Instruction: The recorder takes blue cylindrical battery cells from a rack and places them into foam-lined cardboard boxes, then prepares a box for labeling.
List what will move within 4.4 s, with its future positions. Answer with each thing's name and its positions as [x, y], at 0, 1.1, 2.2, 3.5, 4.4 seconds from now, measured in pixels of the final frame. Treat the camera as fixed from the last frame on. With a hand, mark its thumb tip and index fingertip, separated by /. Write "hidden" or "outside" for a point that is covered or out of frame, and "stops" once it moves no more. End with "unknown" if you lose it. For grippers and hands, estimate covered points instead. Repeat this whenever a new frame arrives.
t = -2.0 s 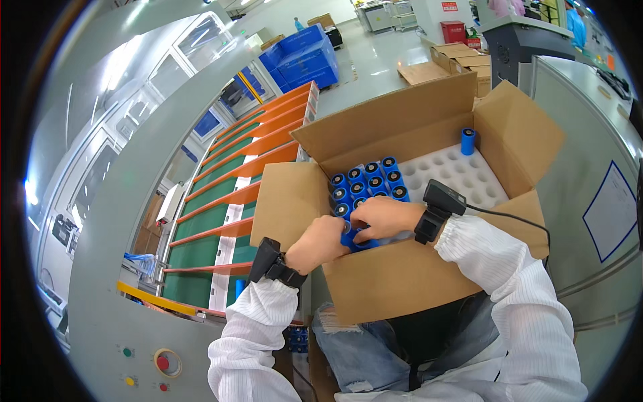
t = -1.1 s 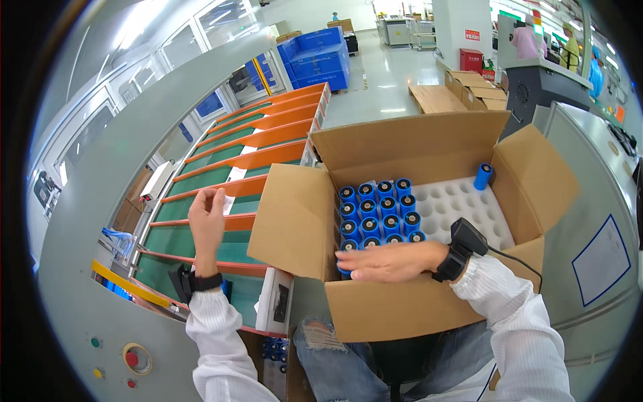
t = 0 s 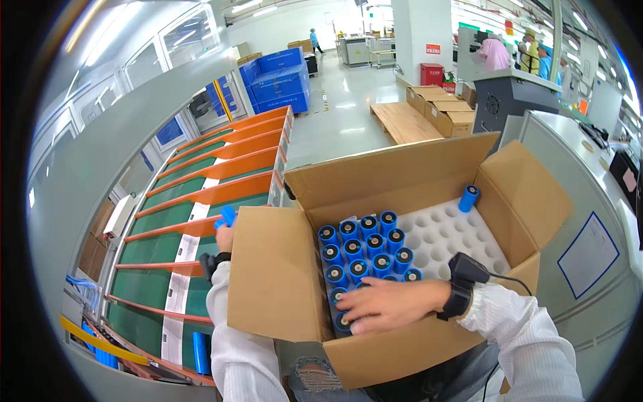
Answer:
blue battery cell: [228, 215] [393, 291] [392, 291] [398, 308] [398, 308]
blue battery cell: [220, 223] [437, 281] [412, 292] [422, 299] [422, 299]
left hand: [238, 217]/[233, 221] [376, 310]/[372, 278] [382, 304]/[373, 281] [254, 282]/[253, 280] [234, 333]/[229, 338]
right hand: [356, 329]/[347, 318] [448, 294]/[438, 267] [401, 277]/[402, 268] [425, 289]/[412, 288] [392, 297]/[387, 285]

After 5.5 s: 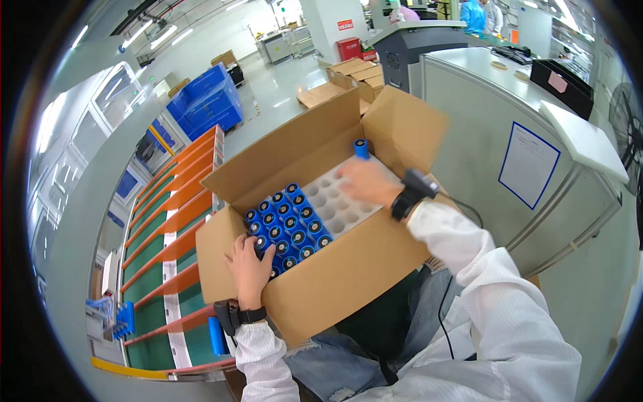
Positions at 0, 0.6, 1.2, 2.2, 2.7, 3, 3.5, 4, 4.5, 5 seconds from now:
blue battery cell: hidden hidden [138, 327] [171, 308] [215, 280] [199, 290] [185, 289] outside [277, 396] [278, 395]
blue battery cell: hidden hidden [133, 327] [133, 327] [133, 327] [166, 308] [173, 301] outside [281, 396] outside
left hand: [272, 251]/[256, 241] [276, 248]/[261, 243] [273, 243]/[264, 241] [193, 286]/[184, 286] [229, 285]/[220, 286] [211, 298]/[195, 299] [194, 287]/[191, 290] outside outside outside/[281, 398]
right hand: [344, 184]/[342, 176] [382, 175]/[382, 165] [379, 170]/[381, 170] [376, 172]/[378, 171] [379, 173]/[380, 173] [379, 173]/[380, 173] [379, 176]/[379, 175] [384, 159]/[383, 158] [392, 151]/[392, 152] [391, 154]/[393, 156]

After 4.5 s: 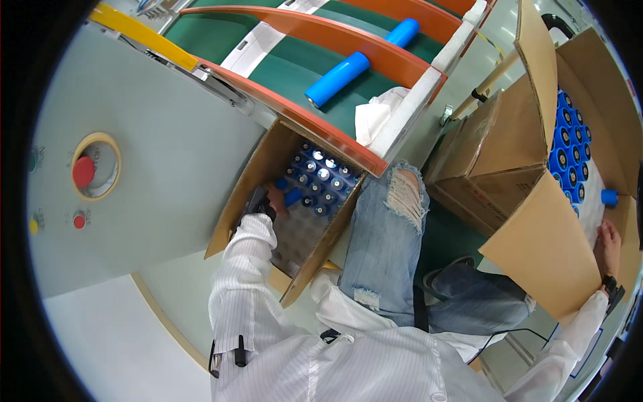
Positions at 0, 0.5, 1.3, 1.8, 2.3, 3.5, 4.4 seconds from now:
blue battery cell: outside outside outside outside [345, 14] [310, 228] [321, 237]
left hand: [281, 208]/[275, 195] [273, 195]/[275, 182] [277, 200]/[277, 194] [290, 198]/[287, 190] [348, 19]/[332, 9] [312, 240]/[303, 234] [327, 242]/[317, 237]

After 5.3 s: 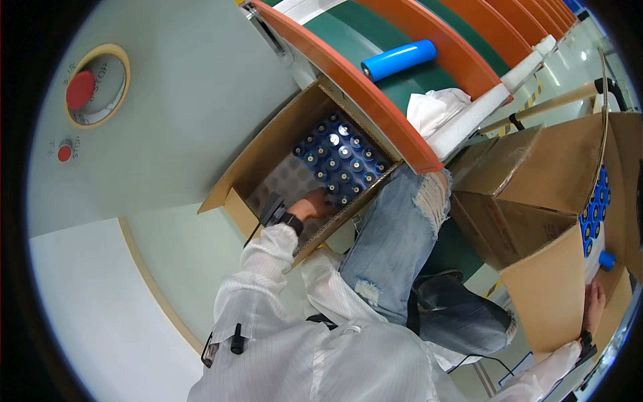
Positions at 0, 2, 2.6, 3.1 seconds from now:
left hand: [339, 210]/[329, 195] outside outside unknown
right hand: [595, 284]/[592, 281] [583, 279]/[581, 276] [582, 283]/[581, 278] unknown

